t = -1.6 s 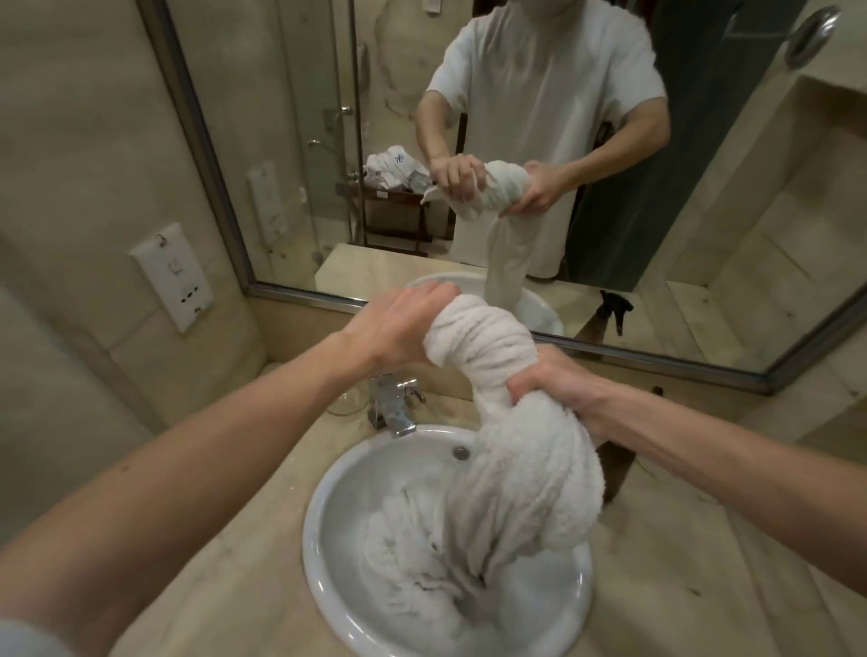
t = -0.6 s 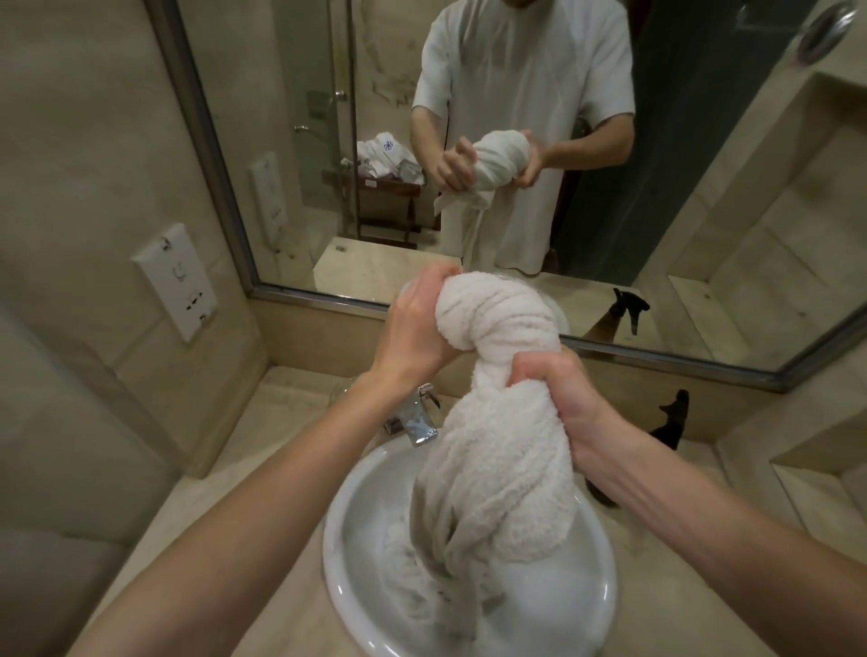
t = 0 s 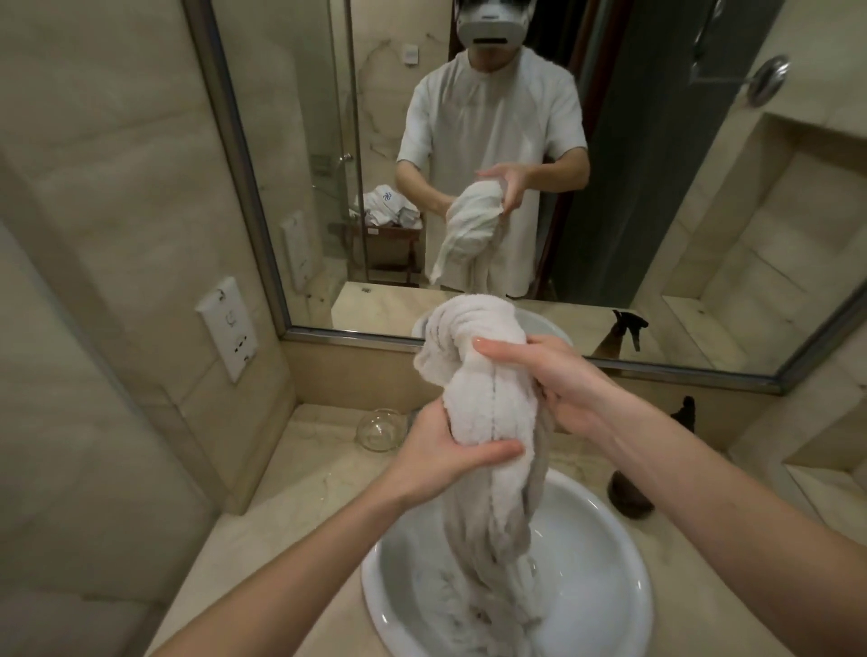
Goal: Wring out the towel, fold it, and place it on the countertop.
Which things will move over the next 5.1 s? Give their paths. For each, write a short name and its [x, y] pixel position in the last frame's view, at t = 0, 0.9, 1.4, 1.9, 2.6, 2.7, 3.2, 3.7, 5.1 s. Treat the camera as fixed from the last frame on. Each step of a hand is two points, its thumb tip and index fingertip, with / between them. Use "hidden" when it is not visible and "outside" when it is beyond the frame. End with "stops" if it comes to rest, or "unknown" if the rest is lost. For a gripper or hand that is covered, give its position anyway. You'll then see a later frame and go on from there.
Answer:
white towel with blue logo: [490, 427] [463, 373] [481, 446] [486, 413] [440, 447] [436, 449] [454, 422] [474, 427] [462, 475]
left hand: [515, 446]/[500, 396] [408, 354]/[430, 316] [404, 322]/[453, 351] [384, 340]/[457, 382] [418, 385]/[451, 355] [424, 381]/[454, 346] [441, 323]/[472, 298] [382, 397]/[396, 386] [326, 375]/[334, 389]
right hand: [472, 347]/[480, 348] [575, 380]/[567, 381] [559, 366]/[543, 333] [583, 279]/[596, 299] [472, 423]/[475, 422] [470, 435]/[479, 422] [473, 413]/[471, 395] [572, 291]/[565, 274] [590, 422]/[572, 380]

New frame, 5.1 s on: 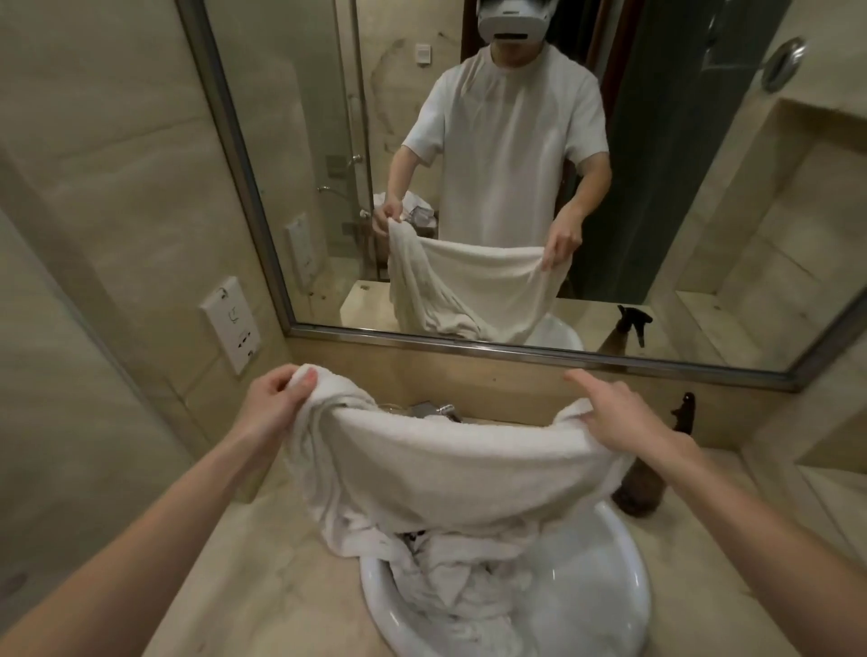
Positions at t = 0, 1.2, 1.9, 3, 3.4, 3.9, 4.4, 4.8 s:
white towel with blue logo: [447, 467] [428, 479] [460, 422] [368, 385] [217, 460] [250, 522] [313, 593] [295, 593]
left hand: [316, 369]/[324, 383] [308, 383]/[290, 387] [234, 342]/[217, 367] [296, 234]/[326, 225] [18, 246]/[94, 234] [181, 421]/[188, 413] [306, 566]/[302, 523] [288, 554]/[291, 514]
right hand: [578, 418]/[561, 375] [543, 477]/[541, 445] [616, 220]/[605, 229] [406, 496]/[395, 430] [229, 511]/[244, 442] [251, 491]/[254, 470] [319, 538]/[365, 535] [293, 547]/[317, 509]

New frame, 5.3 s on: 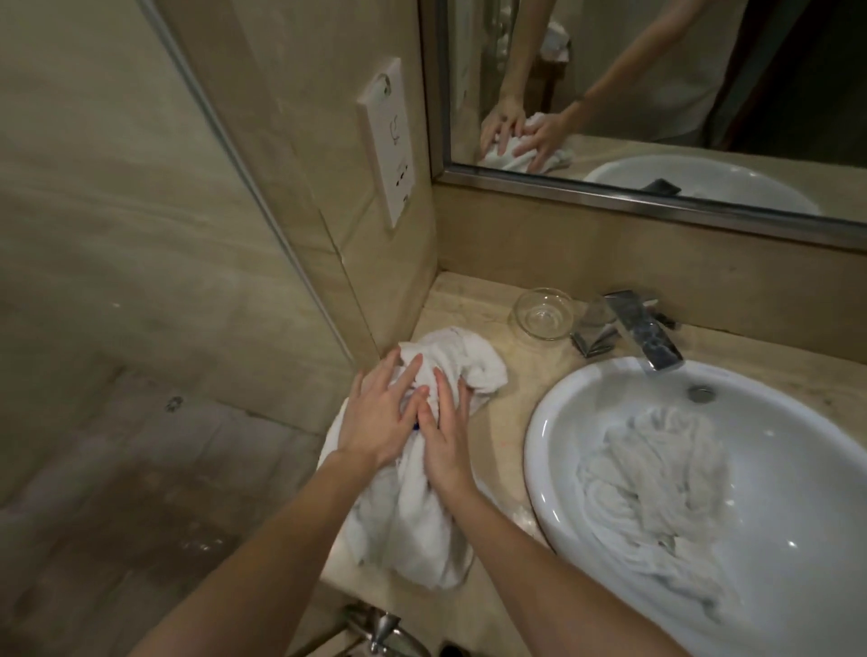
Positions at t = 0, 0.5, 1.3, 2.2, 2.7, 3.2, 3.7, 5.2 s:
white towel with blue logo: [410, 467] [432, 464] [444, 437] stops
wet white towel: [660, 499] [660, 499] [660, 499] [679, 499] [754, 523] [811, 546] [798, 494] [760, 491]
left hand: [418, 388]/[416, 356] [448, 426]/[439, 377] [629, 481]/[624, 425] [693, 522]/[656, 459] [756, 525]/[696, 494] [768, 549]/[769, 474] [861, 449]/[819, 452] [818, 458]/[811, 434]
right hand: [419, 394]/[429, 366] [496, 422]/[494, 397] [665, 494]/[686, 445] [692, 496]/[710, 475] [790, 490]/[786, 469] outside outside/[853, 422] [774, 550]/[757, 440]

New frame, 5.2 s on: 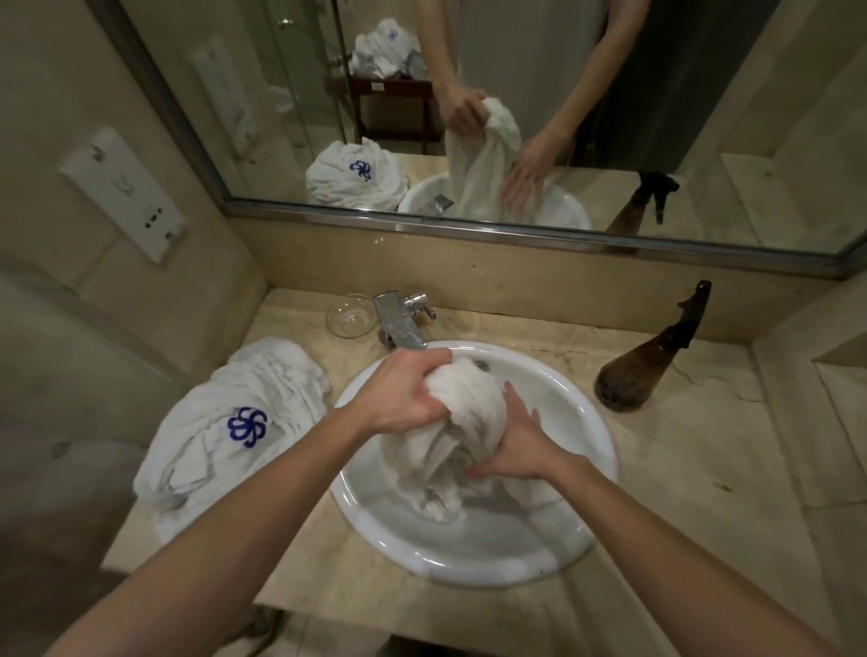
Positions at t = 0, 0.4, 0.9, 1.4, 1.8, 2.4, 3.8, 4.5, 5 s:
wet white towel: [450, 433] [459, 416] [468, 417] [434, 443] [448, 435] [452, 426] [465, 412] [459, 365] [430, 380]
left hand: [448, 402]/[444, 386] [404, 426]/[411, 355] [414, 438]/[428, 410] [399, 418]/[393, 398] [430, 423]/[433, 425] [416, 436]/[436, 384] [474, 389]/[485, 338] [463, 314]/[470, 243] [332, 343]/[361, 275]
right hand: [461, 475]/[474, 397] [514, 361]/[522, 371] [511, 363]/[529, 362] [464, 521]/[464, 481] [487, 397]/[512, 393] [502, 441]/[490, 410] [480, 374]/[473, 280] [455, 479]/[463, 395] [470, 431]/[473, 400]

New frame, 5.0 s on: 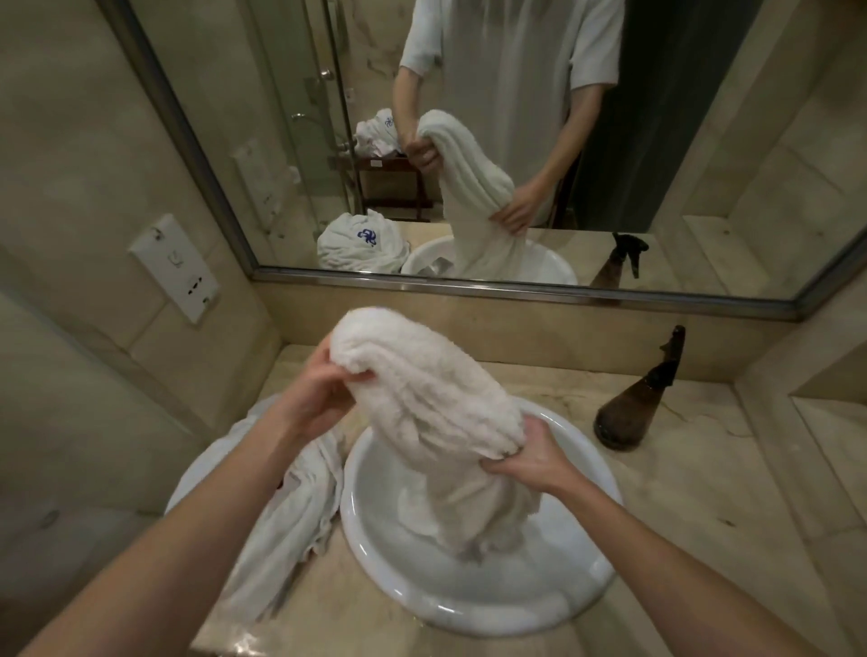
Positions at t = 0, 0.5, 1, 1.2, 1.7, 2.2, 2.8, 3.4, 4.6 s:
wet white towel: [447, 420] [480, 454] [487, 491] [484, 501] [491, 452] [507, 449] [513, 435] [480, 453] [488, 434]
left hand: [370, 386]/[387, 330] [418, 466]/[434, 465] [431, 505]/[464, 510] [449, 545]/[460, 510] [419, 448]/[434, 395] [430, 407]/[446, 353] [457, 367]/[457, 316] [421, 446]/[413, 465] [417, 456]/[422, 392]
right hand: [483, 470]/[485, 440] [521, 435]/[521, 400] [537, 443]/[513, 398] [545, 478]/[529, 448] [526, 481]/[495, 421] [531, 466]/[500, 432] [547, 460]/[508, 414] [517, 454]/[501, 417] [521, 449]/[507, 415]

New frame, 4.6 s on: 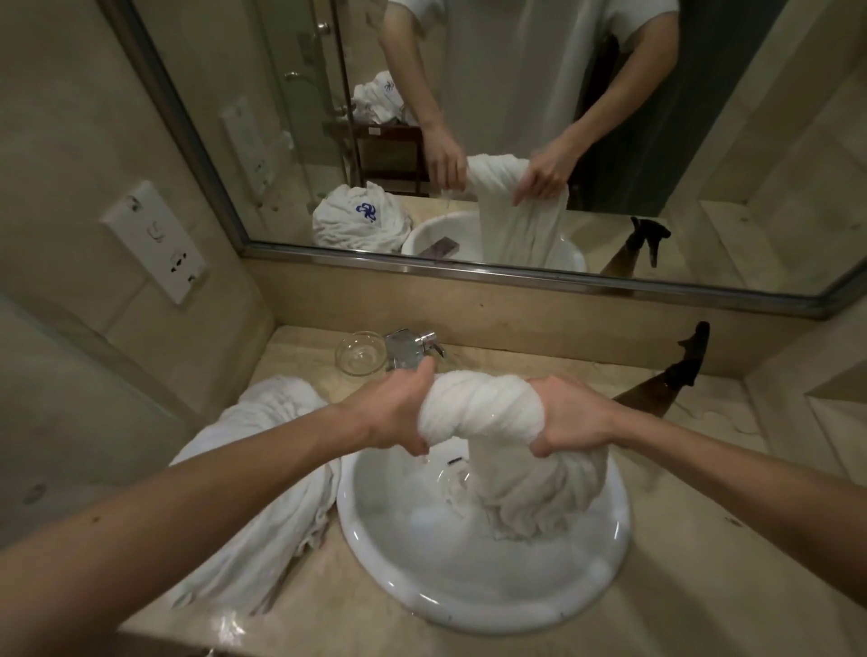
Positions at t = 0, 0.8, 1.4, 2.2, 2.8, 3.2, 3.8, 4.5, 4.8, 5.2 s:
wet white towel: [499, 433] [484, 425] [472, 431] [466, 473] [468, 454] [485, 472] [494, 465] [492, 450] [474, 460] [460, 473]
left hand: [422, 456]/[428, 386] [440, 368]/[428, 317] [438, 359]/[431, 352] [448, 489]/[484, 428] [450, 406]/[444, 435] [456, 467]/[473, 480] [477, 532]/[509, 462] [450, 405]/[449, 341] [451, 414]/[446, 359] [428, 416]/[438, 369]
right hand: [533, 452]/[518, 414] [491, 442]/[480, 396] [483, 445]/[479, 393] [494, 523]/[482, 394] [494, 458]/[483, 410] [514, 401]/[512, 382] [534, 408]/[503, 358] [515, 464]/[484, 433] [494, 478]/[459, 457] [472, 489]/[433, 460]

